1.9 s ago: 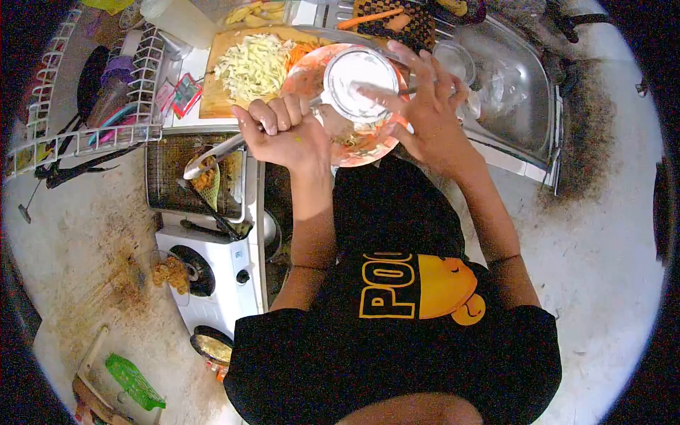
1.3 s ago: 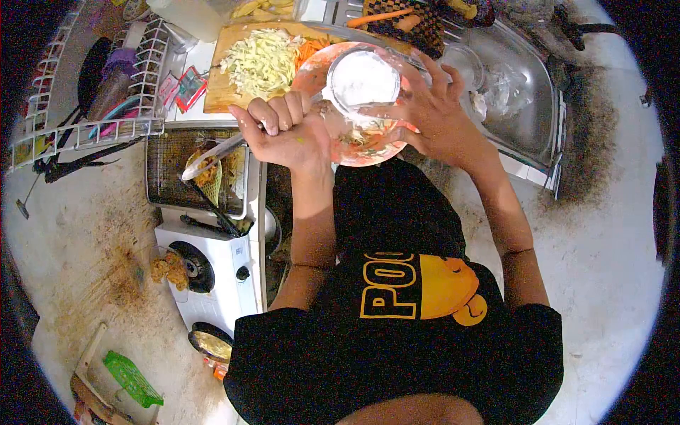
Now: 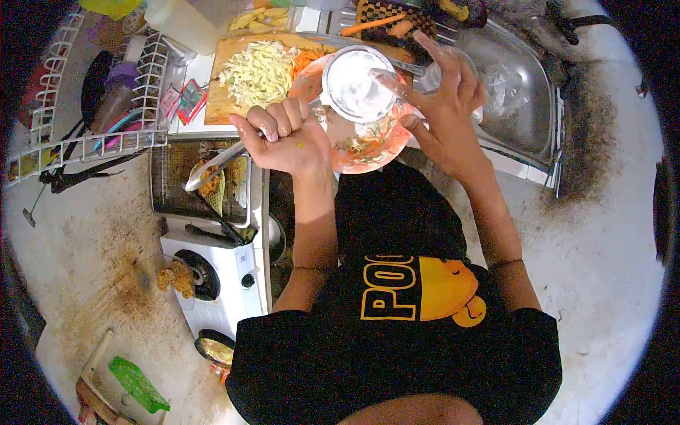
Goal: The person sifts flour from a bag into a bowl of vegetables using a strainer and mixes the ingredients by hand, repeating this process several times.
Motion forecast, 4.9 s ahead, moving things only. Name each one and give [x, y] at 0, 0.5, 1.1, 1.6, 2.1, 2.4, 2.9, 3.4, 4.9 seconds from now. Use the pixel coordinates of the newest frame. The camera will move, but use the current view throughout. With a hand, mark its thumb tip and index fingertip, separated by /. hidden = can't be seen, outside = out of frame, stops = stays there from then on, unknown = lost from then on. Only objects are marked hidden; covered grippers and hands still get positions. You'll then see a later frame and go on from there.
metal mesh strainer with long handle: [392, 82] [459, 82] [539, 102] [537, 105] [541, 108] [539, 109] [541, 113] [539, 113] [537, 108]
right hand: [395, 117]/[391, 77] [559, 134]/[548, 99] [544, 134]/[551, 105] [527, 122]/[543, 101] [516, 123]/[532, 100] [528, 126]/[537, 102] [526, 124]/[536, 98] [532, 126]/[537, 105] [539, 120]/[547, 97]

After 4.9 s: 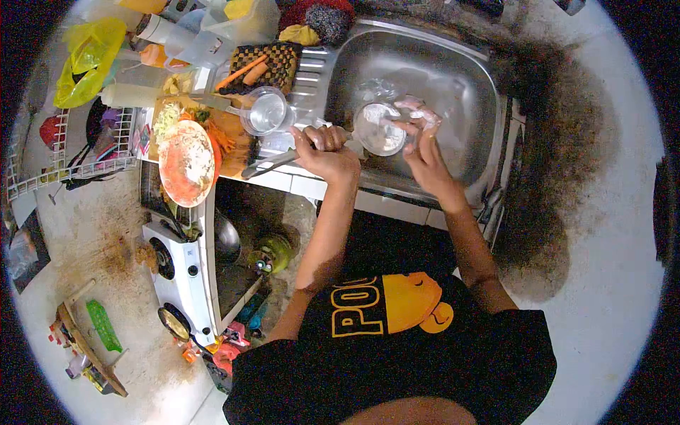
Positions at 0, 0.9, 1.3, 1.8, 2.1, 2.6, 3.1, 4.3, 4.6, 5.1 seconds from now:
metal mesh strainer with long handle: [378, 129] [375, 125] [377, 125] [373, 125] [350, 123] [147, 177] [159, 180] [152, 184] [155, 181] [136, 187]
left hand: [286, 130]/[315, 149] [278, 129]/[309, 148] [274, 127]/[305, 147] [270, 128]/[300, 149] [240, 140]/[270, 158] [107, 216]/[134, 221] [191, 217]/[184, 217] [174, 241]/[168, 232] [180, 236]/[171, 231] [140, 221]/[152, 219]
right hand: [396, 146]/[415, 108] [423, 147]/[439, 106] [421, 154]/[433, 108] [420, 148]/[425, 107] [428, 109]/[423, 84] [166, 123]/[164, 111] [185, 151]/[163, 151] [170, 173]/[156, 169] [164, 171]/[149, 168] [162, 170]/[141, 159]

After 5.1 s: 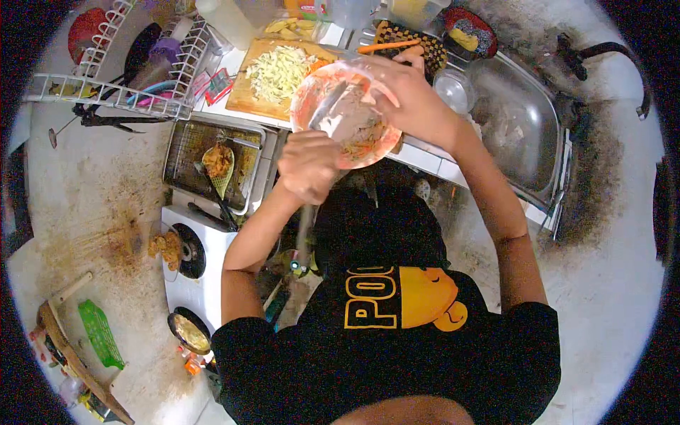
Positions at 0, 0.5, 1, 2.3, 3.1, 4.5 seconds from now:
metal mesh strainer with long handle: [328, 106] [323, 94] [326, 102] [352, 101] [327, 115] [382, 83]
left hand: [337, 161]/[324, 167] [214, 126]/[244, 143] [231, 131]/[262, 147] [384, 187]/[390, 174] [347, 158]/[360, 171] [367, 147]/[384, 169]
right hand: [371, 102]/[348, 72] [358, 109]/[350, 72] [346, 129]/[345, 98] [389, 96]/[384, 92] [337, 118]/[333, 60] [533, 118]/[528, 122]

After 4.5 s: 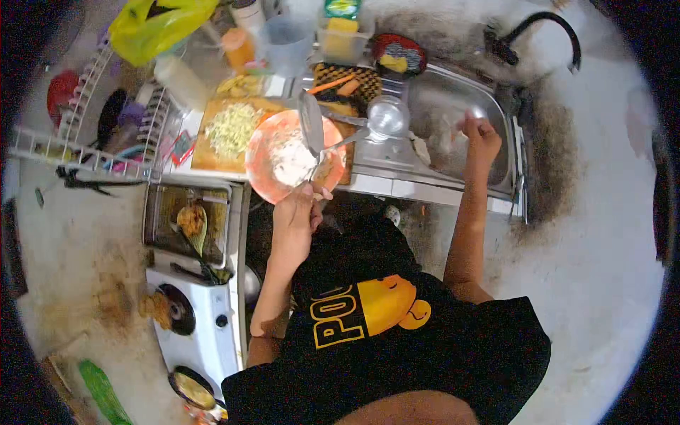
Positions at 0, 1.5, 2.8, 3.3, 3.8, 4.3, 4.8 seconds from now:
metal mesh strainer with long handle: [311, 124] hidden [335, 157] [304, 157] [291, 162] [288, 170] [289, 168]
small plastic bag of white flour: [420, 149] [447, 134] [339, 116] [301, 114] [295, 113] [292, 122] [298, 123]
left hand: [307, 182]/[328, 198] [422, 183]/[419, 201] [314, 215]/[303, 214] [278, 211]/[276, 215] [260, 212]/[258, 208] [257, 218]/[256, 217] [264, 207]/[258, 212]
right hand: [464, 117]/[461, 122] [451, 143]/[449, 143] [370, 109]/[358, 108] [323, 131]/[308, 132] [318, 132]/[304, 126] [315, 133]/[302, 130] [315, 139]/[302, 134]

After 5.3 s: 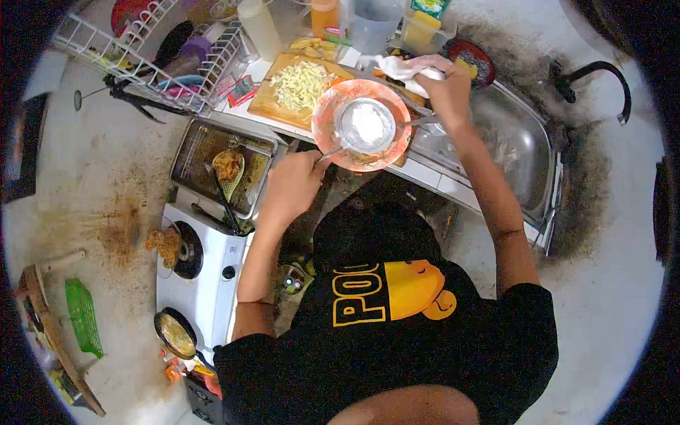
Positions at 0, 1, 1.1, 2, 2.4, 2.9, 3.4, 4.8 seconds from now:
metal mesh strainer with long handle: [364, 126] [379, 118] [367, 118] [354, 114] [355, 115] [353, 114] [351, 113] [363, 111]
small plastic bag of white flour: [407, 70] [473, 152] [473, 152] [468, 146] stops
right hand: [417, 76]/[412, 63] [476, 159]/[479, 152] [481, 157]/[485, 147] [381, 138]/[364, 121] [390, 136]/[366, 123] [385, 140]/[361, 125] [386, 133]/[364, 118] [400, 145]/[368, 133]

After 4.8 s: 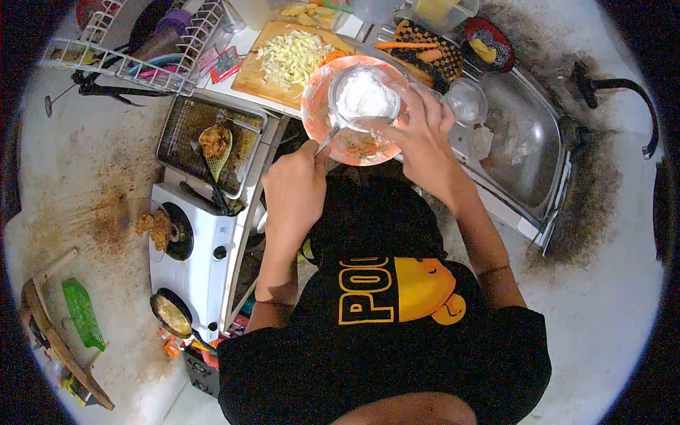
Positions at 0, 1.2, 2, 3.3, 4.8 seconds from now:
metal mesh strainer with long handle: [363, 99] [349, 94] [424, 82] [337, 77] [340, 93]
left hand: [323, 152]/[313, 160] [311, 149]/[303, 160] [369, 132]/[353, 140] [306, 139]/[299, 148] [309, 146]/[305, 159]
right hand: [405, 142]/[368, 127] [418, 135]/[380, 114] [480, 137]/[451, 94] [391, 121]/[359, 101] [379, 83]/[377, 73]

